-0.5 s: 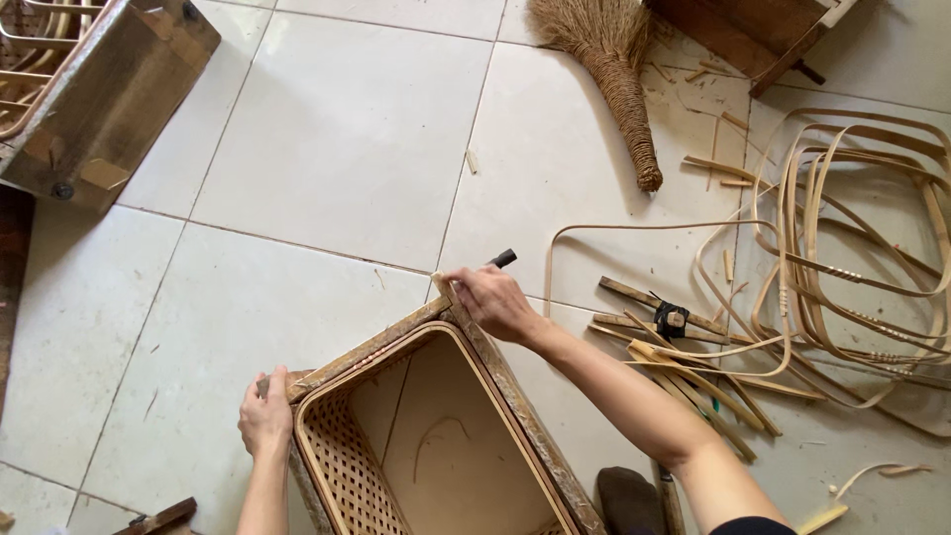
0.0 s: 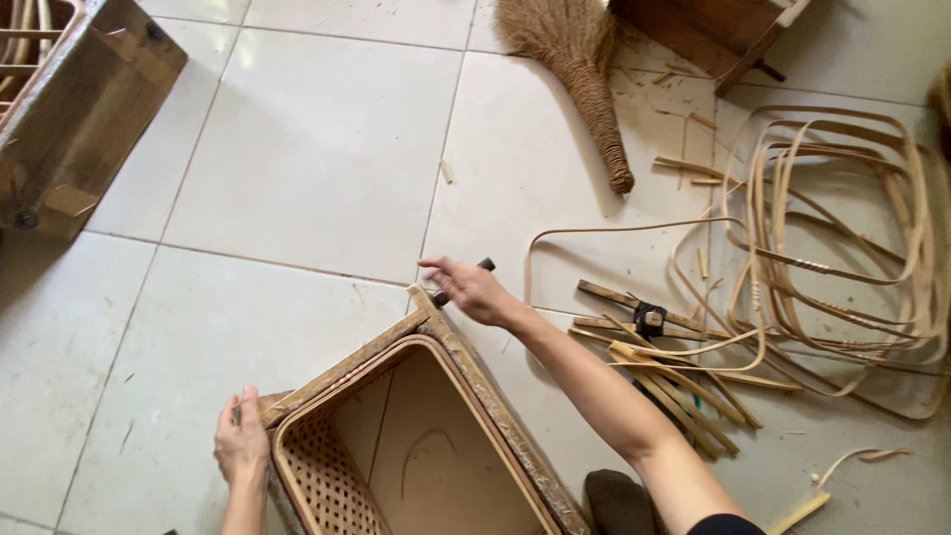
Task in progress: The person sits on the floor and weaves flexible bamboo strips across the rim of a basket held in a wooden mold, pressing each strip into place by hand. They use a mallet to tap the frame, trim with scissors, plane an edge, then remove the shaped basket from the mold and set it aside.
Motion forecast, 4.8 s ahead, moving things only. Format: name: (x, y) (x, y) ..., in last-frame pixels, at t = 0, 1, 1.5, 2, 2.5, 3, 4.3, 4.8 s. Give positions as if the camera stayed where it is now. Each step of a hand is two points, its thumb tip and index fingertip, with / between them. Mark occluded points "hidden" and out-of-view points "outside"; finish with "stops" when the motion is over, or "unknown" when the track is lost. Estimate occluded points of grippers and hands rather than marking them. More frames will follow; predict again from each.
wooden mold holding a woven basket: (421, 450) (417, 449) (416, 448) (426, 448) (424, 452) (423, 451) (406, 395) (415, 376)
small black metal wrench: (464, 282) (465, 278) (469, 282) (544, 254) (535, 258) stops
left hand: (250, 389)/(233, 398) (249, 390)/(231, 402) (249, 389)/(231, 405) (260, 392)/(258, 399) (259, 393)/(257, 408) (373, 375)/(362, 339) outside outside
right hand: (439, 280)/(426, 275) (440, 283)/(430, 278) (436, 286)/(428, 272) (493, 276)/(485, 255) (399, 278)/(416, 300) (400, 271)/(421, 295) (510, 414)/(509, 335) (579, 459)/(575, 402)

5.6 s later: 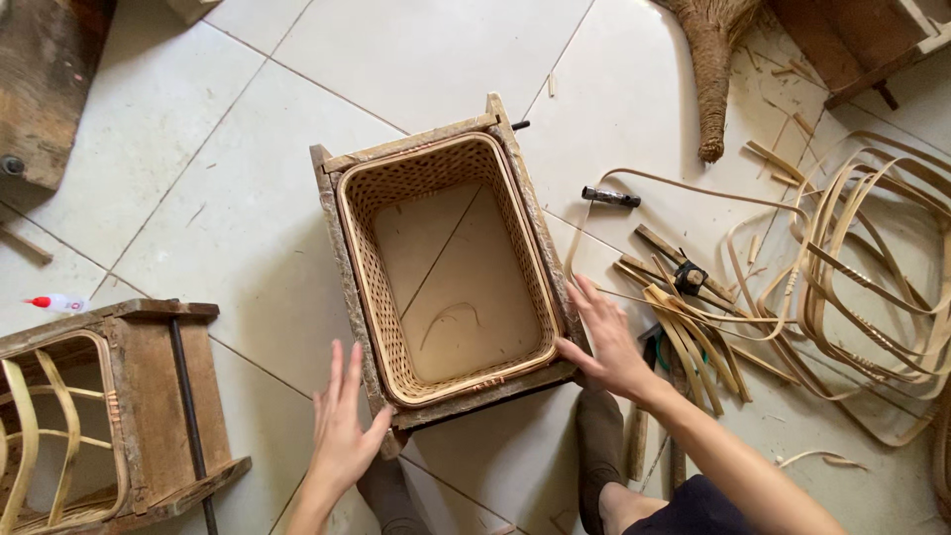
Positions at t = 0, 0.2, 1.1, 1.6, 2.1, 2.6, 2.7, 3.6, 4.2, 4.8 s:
wooden mold holding a woven basket: (449, 275) (444, 273) (437, 285) (453, 308) (470, 307) stops
large knife with wooden handle: (642, 404) (642, 404) (642, 404) (673, 403) (517, 161) (462, 124) (459, 121) (512, 93) (511, 94) (534, 96)
left hand: (386, 411)/(348, 348) (398, 373)/(365, 321) (477, 423)/(469, 380) (482, 432)/(475, 399) (393, 334)/(362, 291) (391, 343)/(365, 291) stops
right hand: (560, 344)/(575, 282) (544, 315)/(548, 256) (651, 342)/(657, 336) (660, 407)/(662, 382) (468, 169)/(462, 165) (437, 154)/(442, 153) (442, 149)/(440, 149) (491, 134)/(498, 134) (491, 125)/(504, 124) (512, 125)/(525, 127)

